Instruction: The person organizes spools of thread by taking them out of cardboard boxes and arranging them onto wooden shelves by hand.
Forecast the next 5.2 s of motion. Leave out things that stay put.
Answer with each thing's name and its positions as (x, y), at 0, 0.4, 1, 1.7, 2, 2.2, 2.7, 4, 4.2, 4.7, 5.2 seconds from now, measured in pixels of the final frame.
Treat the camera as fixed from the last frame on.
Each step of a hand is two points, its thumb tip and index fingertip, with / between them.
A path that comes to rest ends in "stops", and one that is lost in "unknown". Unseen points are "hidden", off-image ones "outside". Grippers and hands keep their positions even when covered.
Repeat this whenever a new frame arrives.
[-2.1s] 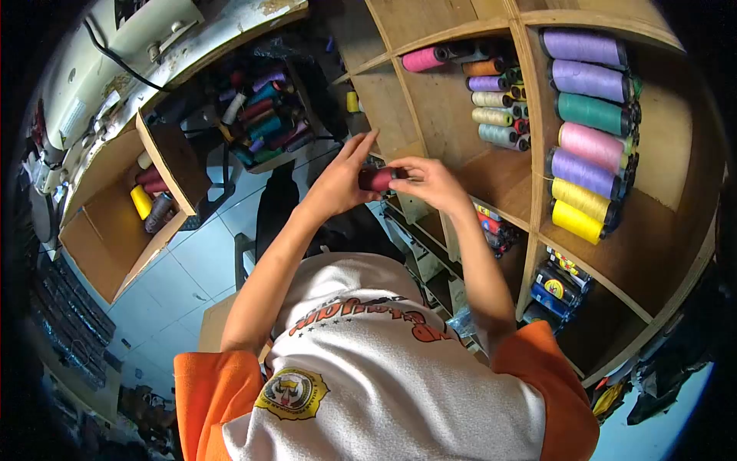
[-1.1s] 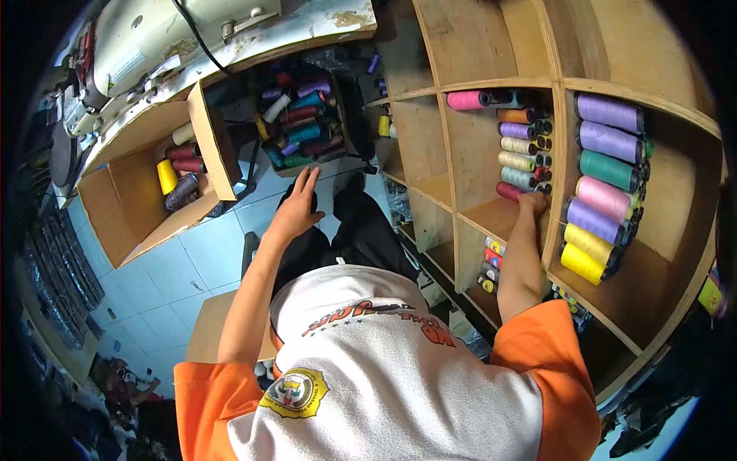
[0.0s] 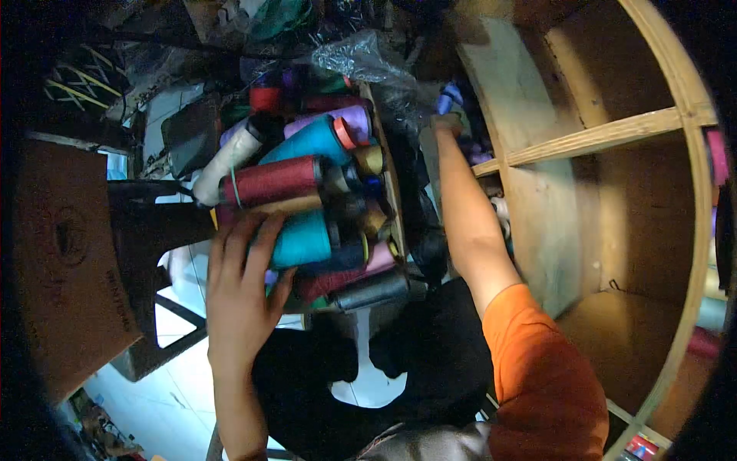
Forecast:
slim purple thread spool: hidden hidden hidden (574, 215) (607, 174) (603, 159) (604, 161) (614, 169) stops
teal thread spool: (297, 239) (291, 238) (287, 267) (392, 313) (415, 293) (407, 290) (415, 295) (606, 198) (613, 186) (614, 175) (610, 179)
maroon thread spool: (272, 181) (272, 181) (272, 181) (272, 181) (272, 181) (272, 181) (272, 181) (272, 181) (276, 178) (287, 169) (404, 144)
left hand: (286, 268)/(276, 216) (280, 275)/(267, 219) (296, 300)/(249, 254) (335, 351)/(395, 230) (406, 272)/(446, 248) (399, 276)/(429, 234) (420, 297)/(433, 234) (528, 262)/(567, 198) (362, 183)/(362, 128) (294, 195)/(293, 154) (392, 150)/(385, 70)
right hand: (434, 115)/(445, 116) (435, 117)/(444, 124) (438, 104)/(437, 101) (606, 203)/(600, 210) (626, 165)/(635, 159) (626, 153)/(631, 147) (627, 155)/(639, 153) (587, 215)/(581, 213) (602, 176)/(598, 181) (599, 175)/(601, 190) (606, 181)/(614, 192)

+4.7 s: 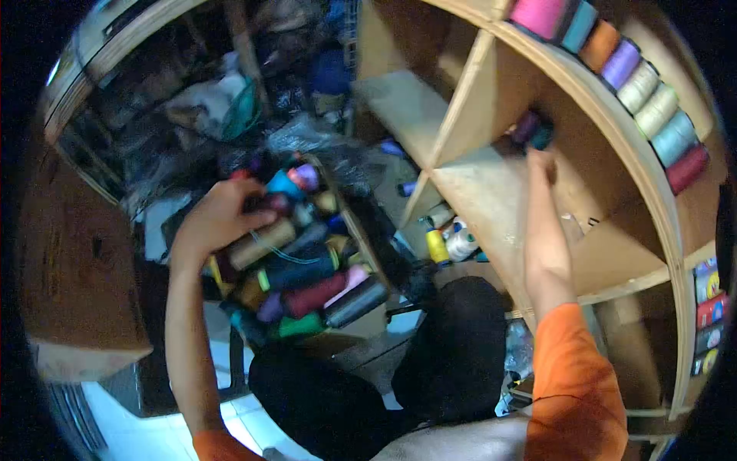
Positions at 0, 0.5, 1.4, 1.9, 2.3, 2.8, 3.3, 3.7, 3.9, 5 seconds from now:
maroon thread spool: (260, 207) (289, 127) (556, 161) (550, 154) stops
white thread spool: (223, 217) (223, 217) (228, 203) (230, 195) (308, 130) (431, 154) (563, 169) stops
blue spool with red core: (286, 184) (286, 184) (286, 184) (286, 184) (286, 184) (286, 184) (288, 191) (292, 186) (280, 183) (506, 167)
left hand: (267, 221)/(262, 198) (284, 132)/(277, 109) (247, 182)/(241, 163) (227, 198)/(225, 166) (289, 136)/(279, 60) (440, 151)/(414, 84) (270, 213)/(262, 181) (287, 207)/(275, 175) (279, 197)/(265, 170) (240, 205)/(254, 197)
right hand: (526, 144)/(538, 155) (533, 144)/(547, 149) (539, 160)/(552, 170) (537, 161)/(549, 167) (516, 129)/(527, 123) (420, 195)/(430, 160) (547, 172)/(557, 182) (547, 174)/(553, 180) (549, 167)/(565, 181) (543, 151)/(537, 143)

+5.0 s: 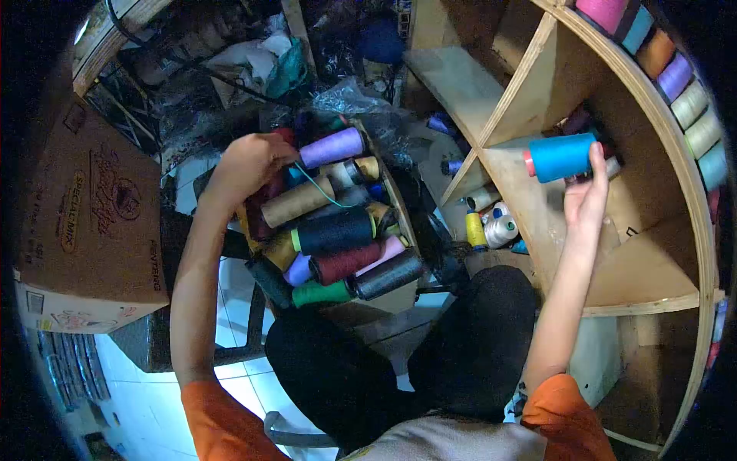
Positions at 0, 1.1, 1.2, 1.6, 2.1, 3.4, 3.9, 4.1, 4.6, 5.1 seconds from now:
blue spool with red core: (561, 157) (623, 183) (623, 183) (620, 187) (616, 191) stops
lavender thread spool: hidden hidden hidden (275, 120) (520, 146) (628, 208) stops
tan thread spool: (297, 201) (297, 201) (297, 201) (297, 201) hidden (332, 172) (489, 151) (537, 179) (613, 205) (639, 227)
left hand: (279, 162)/(295, 155) (280, 162)/(291, 136) (280, 160)/(294, 135) (260, 106)/(264, 72) (475, 156)/(476, 100) (331, 192)/(330, 148) (502, 162)/(489, 109) (525, 195)/(519, 139) (605, 228)/(604, 207) (627, 226)/(628, 220)
right hand: (598, 147)/(591, 139) (621, 172)/(631, 185) (620, 173)/(632, 186) (612, 176)/(635, 194) (561, 157)/(552, 136) (615, 211)/(625, 219) (527, 192)/(517, 161) (570, 206)/(570, 179) (517, 307)/(545, 279) (560, 303)/(576, 277)

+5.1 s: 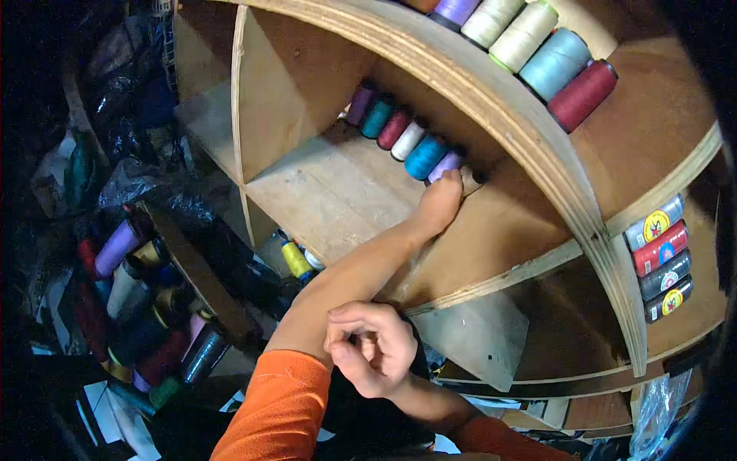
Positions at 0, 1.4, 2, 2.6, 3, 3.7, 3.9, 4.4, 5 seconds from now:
navy spool with yellow core: (135, 336) (135, 336) (126, 350) (339, 357) (528, 290) (489, 210) (507, 227) stops
pale grey thread spool: (124, 289) (124, 289) (124, 289) (123, 283) (122, 279) (399, 353) (459, 361) (528, 290) (496, 215)
dark grey thread spool: (131, 316) (131, 316) (131, 316) (131, 316) (131, 316) (131, 316) (131, 316) (131, 316) (130, 277)
left hand: (453, 185)/(452, 178) (357, 209)/(348, 207) (90, 317)/(87, 303) (128, 289)/(116, 262) (118, 289)/(119, 256) (352, 393)/(339, 319) (415, 395)/(415, 325) (408, 370)/(421, 344) (132, 296)/(121, 262)
right hand: (332, 346)/(336, 309) (351, 318)/(336, 294) (155, 349)/(125, 321) (370, 385)/(344, 305) (526, 307)/(532, 284) (474, 212)/(494, 206) (481, 264)/(495, 251) (517, 300)/(513, 289) (486, 226)/(501, 219)

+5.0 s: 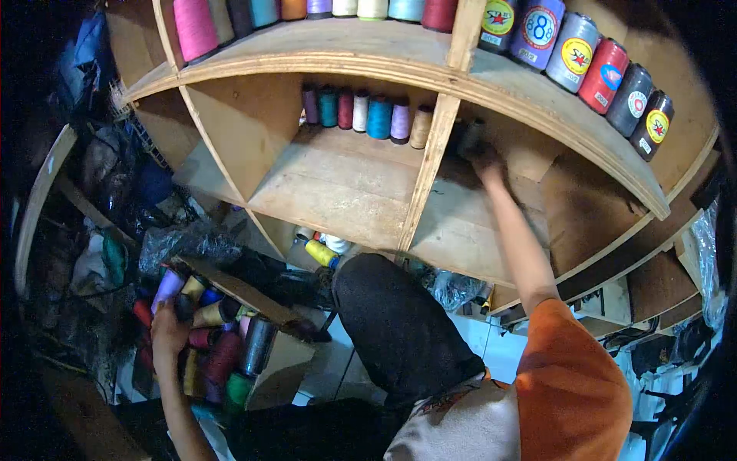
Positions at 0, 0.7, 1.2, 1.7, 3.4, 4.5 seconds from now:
dark grey thread spool: (182, 309) (484, 197) hidden hidden hidden hidden
maroon thread spool: (222, 356) (222, 356) (222, 356) (221, 349) (502, 157) (502, 157)
golden tan thread spool: (212, 315) (212, 315) (212, 315) (212, 315) (189, 301) (524, 159)
plastic-wrapped dark thread spool: (256, 346) (256, 346) (256, 346) (256, 346) (256, 346) (256, 330)
left hand: (187, 321)/(171, 299) (308, 286)/(284, 224) (217, 342)/(211, 324) (221, 369)/(210, 335) (185, 323)/(181, 290) (262, 346)/(251, 319)
right hand: (465, 151)/(477, 141) (471, 225)/(480, 195) (480, 155)/(495, 149) (490, 179)/(496, 165) (491, 189)/(496, 186) (516, 165)/(529, 164)

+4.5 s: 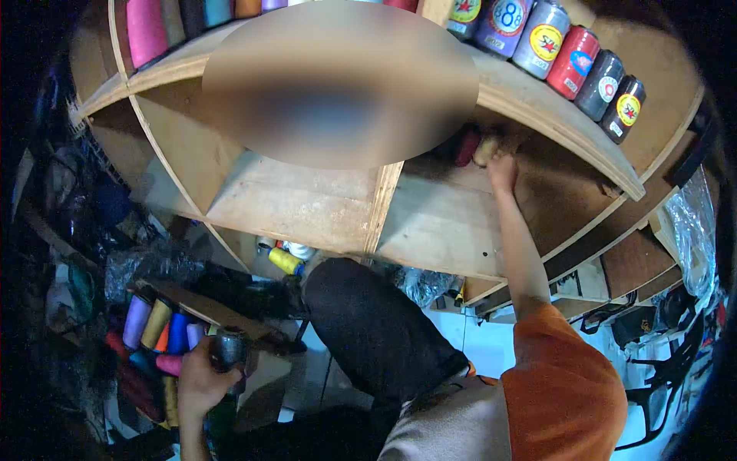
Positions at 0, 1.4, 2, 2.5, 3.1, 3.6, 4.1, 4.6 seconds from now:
plastic-wrapped dark thread spool: (229, 352) (419, 202) hidden hidden hidden hidden hidden hidden
light pink thread spool: (218, 353) (218, 353) (218, 353) (218, 353) (218, 353) (298, 328) (460, 260) (482, 218)
maroon thread spool: (137, 385) (137, 385) (137, 385) (137, 385) (137, 385) (128, 376) (120, 368) (119, 373)
left hand: (238, 369)/(222, 342) (388, 238)/(396, 148) (363, 212)/(356, 130) (291, 185)/(285, 120) (160, 367)/(155, 349) (138, 364)/(113, 367) (137, 366)/(102, 368) (131, 374)/(104, 366)
right hand: (479, 155)/(493, 153) (498, 133)/(445, 83) outside outside (216, 345)/(197, 338) (224, 354)/(196, 339) (489, 236)/(443, 184) (507, 185)/(479, 158)

